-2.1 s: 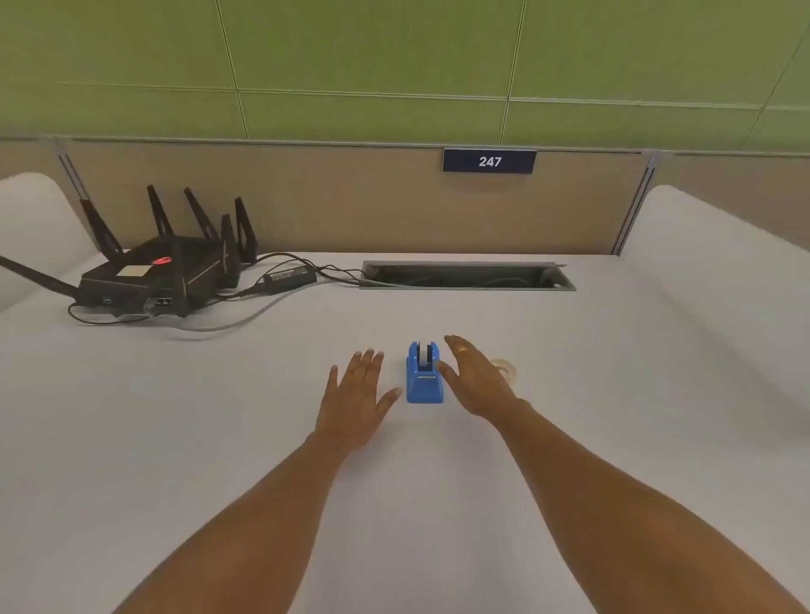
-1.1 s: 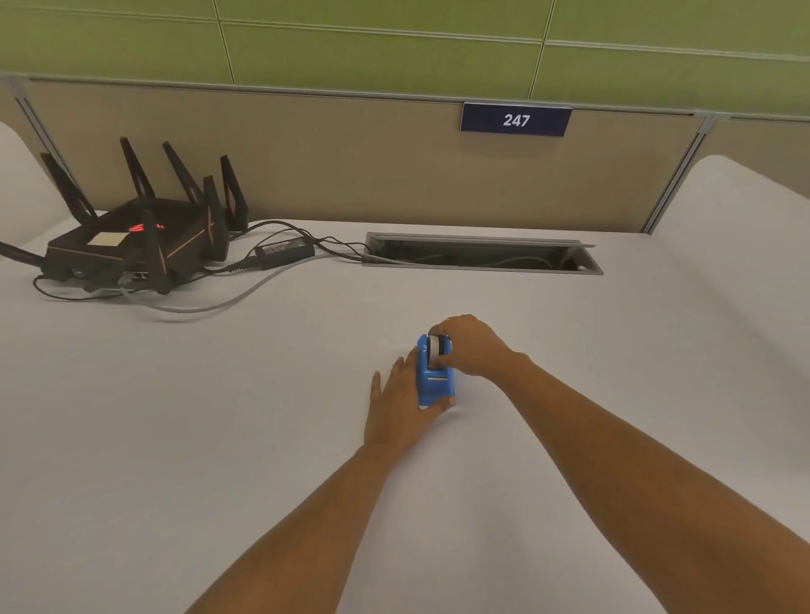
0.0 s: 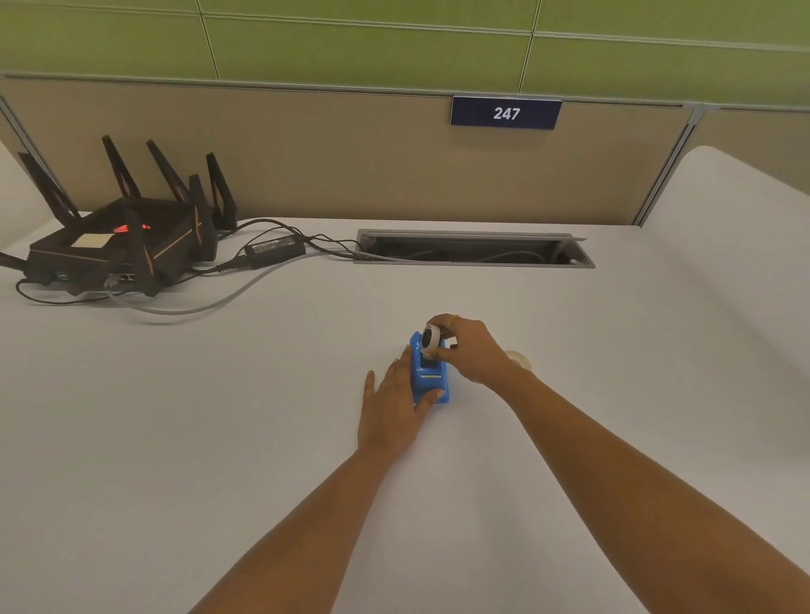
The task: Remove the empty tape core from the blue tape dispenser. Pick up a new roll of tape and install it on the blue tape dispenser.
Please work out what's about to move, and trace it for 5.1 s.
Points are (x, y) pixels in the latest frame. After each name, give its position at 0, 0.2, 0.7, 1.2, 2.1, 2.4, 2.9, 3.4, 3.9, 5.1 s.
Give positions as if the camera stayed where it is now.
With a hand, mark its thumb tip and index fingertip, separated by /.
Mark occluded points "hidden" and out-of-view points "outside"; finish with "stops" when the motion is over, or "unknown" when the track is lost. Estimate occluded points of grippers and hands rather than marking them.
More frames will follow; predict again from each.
empty white tape core: (432, 341) (433, 343) (433, 369) (431, 383) (435, 392) (435, 397) (445, 389) (446, 386) (500, 391) hidden
black dispenser spindle: (428, 338) (429, 340) (430, 359) (431, 381) (435, 389) (432, 392) (442, 384) (440, 382) (418, 384) (422, 387)
left hand: (435, 383)/(410, 343) (433, 384)/(409, 346) (433, 369)/(433, 359) (423, 376)/(439, 370) (429, 391)/(429, 372) (425, 391)/(431, 374) (431, 373)/(439, 364) (429, 369)/(442, 365) (419, 385)/(416, 369) (423, 388)/(417, 373)
right hand: (426, 351)/(428, 326) (428, 356)/(431, 327) (423, 379)/(430, 351) (431, 385)/(432, 359) (431, 398)/(434, 377) (431, 396)/(436, 381) (441, 386)/(441, 370) (426, 391)/(434, 362) (481, 397)/(499, 365) (494, 370)/(516, 348)

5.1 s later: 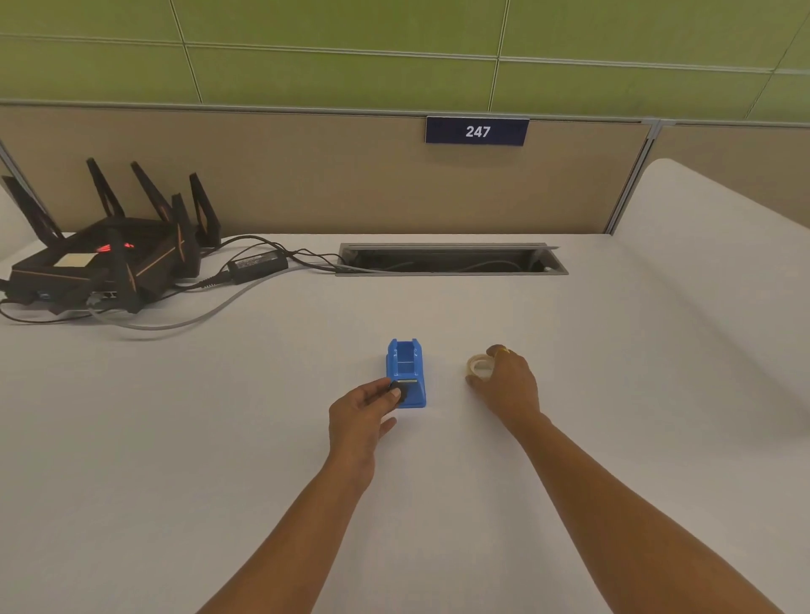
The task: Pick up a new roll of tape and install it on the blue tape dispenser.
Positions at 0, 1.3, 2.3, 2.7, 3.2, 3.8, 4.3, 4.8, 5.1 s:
black dispenser spindle: (397, 391) hidden (405, 379) (404, 380) (403, 381) (401, 382) (401, 382) (398, 378) (408, 378)
beige roll of tape: (481, 368) (407, 380) stops
left hand: (398, 392)/(392, 378) (406, 383)/(403, 362) (404, 371)/(410, 364) (398, 373)/(407, 366) (400, 374)/(410, 369) (403, 382)/(406, 370) (398, 381)/(408, 373) (391, 376)/(408, 373) (396, 373)/(397, 365)
right hand: (469, 374)/(490, 352) (403, 396)/(407, 359) (408, 380)/(403, 368) (411, 378)/(402, 369) (408, 380)/(401, 372) (405, 383)/(399, 373) (415, 379)/(402, 371) (396, 398)/(397, 354) (394, 400)/(403, 358)

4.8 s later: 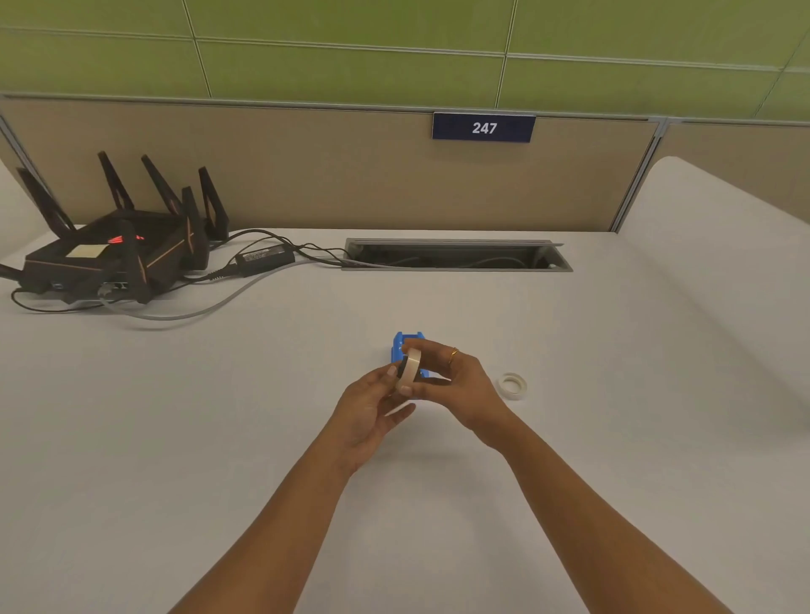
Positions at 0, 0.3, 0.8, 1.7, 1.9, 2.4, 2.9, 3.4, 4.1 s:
black dispenser spindle: (404, 368) (413, 369) (407, 364) (395, 353) (396, 353) (392, 351) (398, 358) (400, 340) (403, 318)
beige roll of tape: (410, 368) (408, 369) (407, 362) (401, 352) (402, 352) (398, 350) (404, 358) (407, 338) (409, 319)
left hand: (396, 367)/(413, 364) (402, 364)/(402, 356) (392, 353)/(396, 346) (414, 361)/(405, 334) (415, 361)/(406, 339) (416, 360)/(403, 332) (416, 380)/(410, 334) (418, 361)/(410, 318) (416, 337)/(407, 301)
right hand: (401, 388)/(403, 345) (399, 390)/(408, 349) (396, 382)/(405, 340) (399, 369)/(402, 335) (398, 370)/(400, 332) (415, 360)/(402, 339) (401, 353)/(397, 339) (399, 340)/(399, 319) (401, 328)/(407, 299)

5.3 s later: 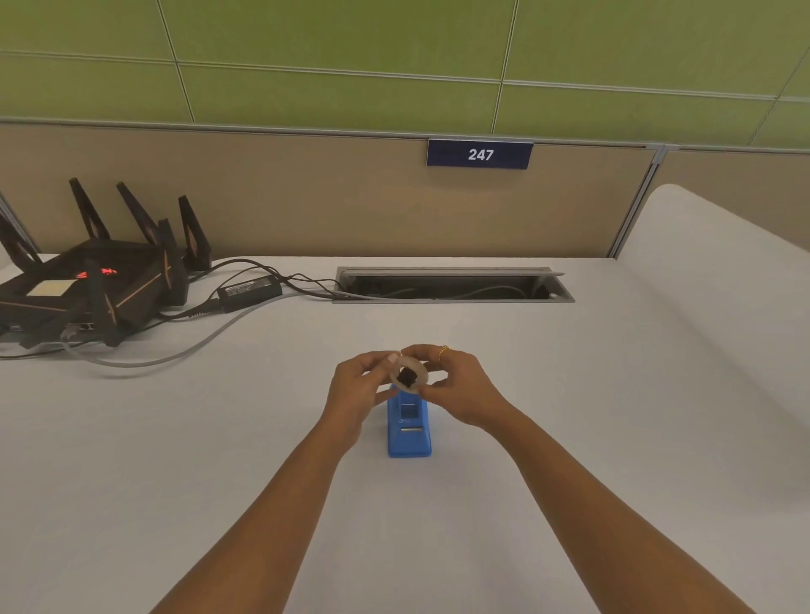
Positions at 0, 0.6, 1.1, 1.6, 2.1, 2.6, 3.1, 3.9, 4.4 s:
black dispenser spindle: (406, 376) (412, 367) (406, 369) (406, 392) stops
beige roll of tape: (408, 375) (414, 372) (411, 370) (411, 392) stops
left hand: (397, 354)/(402, 351) (407, 372)/(407, 371) (399, 379)/(398, 372) (382, 409)/(383, 388) (389, 414)/(390, 391) stops
right hand: (408, 383)/(401, 353) (413, 374)/(398, 351) (401, 380)/(410, 351) (408, 403)/(404, 365) stops

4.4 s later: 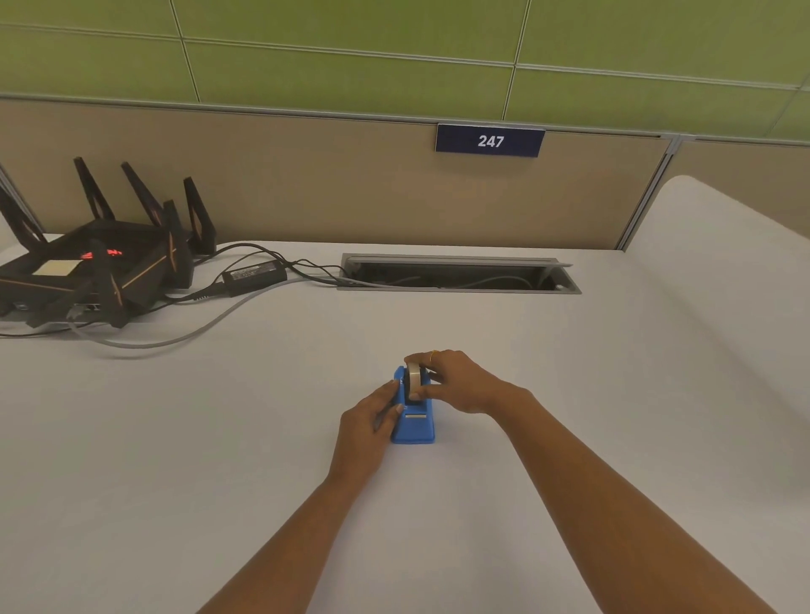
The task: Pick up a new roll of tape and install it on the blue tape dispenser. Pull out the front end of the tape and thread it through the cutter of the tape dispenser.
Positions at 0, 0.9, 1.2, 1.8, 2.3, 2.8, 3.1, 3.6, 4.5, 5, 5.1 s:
left hand: (396, 404)/(395, 379) (398, 405)/(394, 378) (398, 404)/(393, 379) (397, 403)/(394, 378) (396, 400)/(394, 378) (399, 400)/(396, 377) (399, 399)/(398, 377) (404, 375)/(402, 354) (410, 375)/(410, 357) (411, 382)/(410, 357) (412, 382)/(410, 358)
right hand: (412, 392)/(405, 357) (412, 392)/(404, 361) (409, 400)/(404, 364) (405, 377)/(410, 346) (416, 365)/(422, 355) (412, 382)/(418, 359) (410, 373)/(418, 348) (412, 373)/(410, 356) (415, 365)/(411, 357) (414, 376)/(412, 360) (414, 377)/(412, 360)

